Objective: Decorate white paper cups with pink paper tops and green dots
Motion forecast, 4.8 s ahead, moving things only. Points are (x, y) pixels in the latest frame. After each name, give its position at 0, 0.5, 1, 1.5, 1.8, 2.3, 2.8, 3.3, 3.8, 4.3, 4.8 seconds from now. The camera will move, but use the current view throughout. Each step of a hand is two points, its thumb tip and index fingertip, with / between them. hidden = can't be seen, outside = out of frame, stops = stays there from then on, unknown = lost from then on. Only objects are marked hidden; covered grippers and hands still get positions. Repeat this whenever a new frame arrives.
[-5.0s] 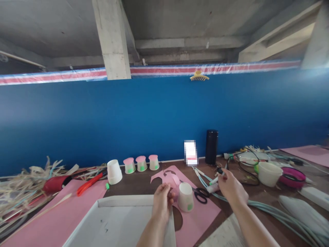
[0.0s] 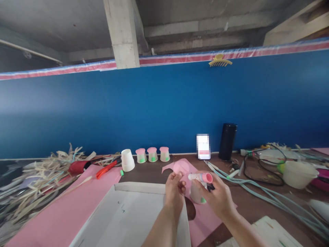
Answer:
pink paper circle: (181, 169) (181, 169) (182, 170) (182, 172) (182, 173) (182, 173) (182, 173) (181, 172) (182, 176) stops
left hand: (182, 171)/(178, 177) (184, 171)/(178, 177) (186, 172)/(182, 175) (188, 174)/(186, 179) (187, 174)/(185, 178) (187, 174)/(185, 178) (189, 176)/(186, 181) (183, 172)/(186, 176) stops

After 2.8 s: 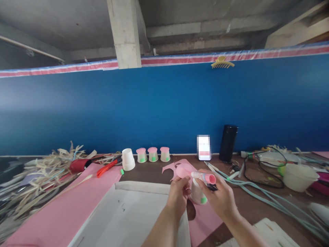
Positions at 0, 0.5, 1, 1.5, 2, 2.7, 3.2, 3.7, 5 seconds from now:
pink and white glue stick: (204, 177) (203, 179) (200, 180) (200, 180) (201, 180) (201, 180) (200, 182) (215, 175) (203, 182)
left hand: (190, 176)/(186, 181) (183, 172)/(187, 176) stops
right hand: (199, 180)/(199, 172) (198, 182)/(197, 174) (196, 182)/(196, 175) (198, 182)/(196, 174) (198, 183)/(196, 174) (198, 183)/(197, 176) (197, 184)/(195, 176) (209, 174)/(207, 171) (199, 178)/(196, 182)

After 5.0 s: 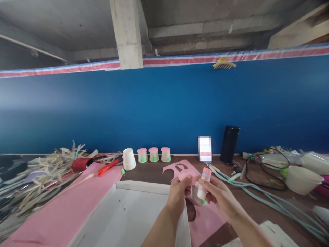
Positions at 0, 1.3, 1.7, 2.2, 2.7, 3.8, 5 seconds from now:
white paper cup with green dot: (198, 194) (198, 194) (198, 194) (198, 194) (198, 194) (202, 189) (201, 188)
pink and white glue stick: (204, 183) (203, 186) (206, 184) (218, 171) (217, 171) (212, 171) (204, 172)
left hand: (190, 176)/(192, 182) (191, 174)/(192, 182) (189, 173)/(192, 183) (188, 173)/(189, 182) (184, 174)/(184, 183) (207, 198)/(197, 184) (206, 200)/(198, 187)
right hand: (200, 178)/(197, 182) (198, 181)/(190, 176) (202, 179)/(195, 174) (212, 169)/(210, 163) (211, 169)/(210, 162) (206, 171)/(208, 166) (197, 173)/(202, 175)

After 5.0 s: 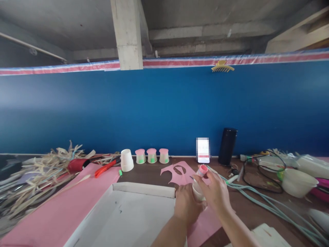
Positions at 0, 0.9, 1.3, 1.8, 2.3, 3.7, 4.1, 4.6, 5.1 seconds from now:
right hand: (195, 175)/(200, 177) (194, 179)/(198, 184) (200, 179)/(203, 183) (197, 180)/(197, 181) (199, 181)/(203, 187) (202, 181)/(206, 186) (199, 182)/(200, 183) (196, 179)/(197, 181) (202, 176)/(202, 176)

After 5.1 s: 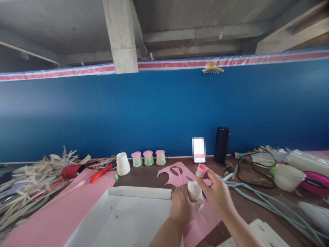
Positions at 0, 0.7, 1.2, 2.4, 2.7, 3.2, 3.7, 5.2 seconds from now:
pink and white glue stick: (200, 174) (201, 173) (197, 176) (194, 180) (198, 179) (199, 173) (207, 168) (226, 193)
right hand: (196, 176)/(197, 176) (197, 176)/(196, 171) (193, 178)/(192, 175) (193, 183)/(189, 179) (196, 183)/(195, 184) (198, 177)/(196, 173) (206, 168)/(203, 164) (223, 189)/(224, 190)

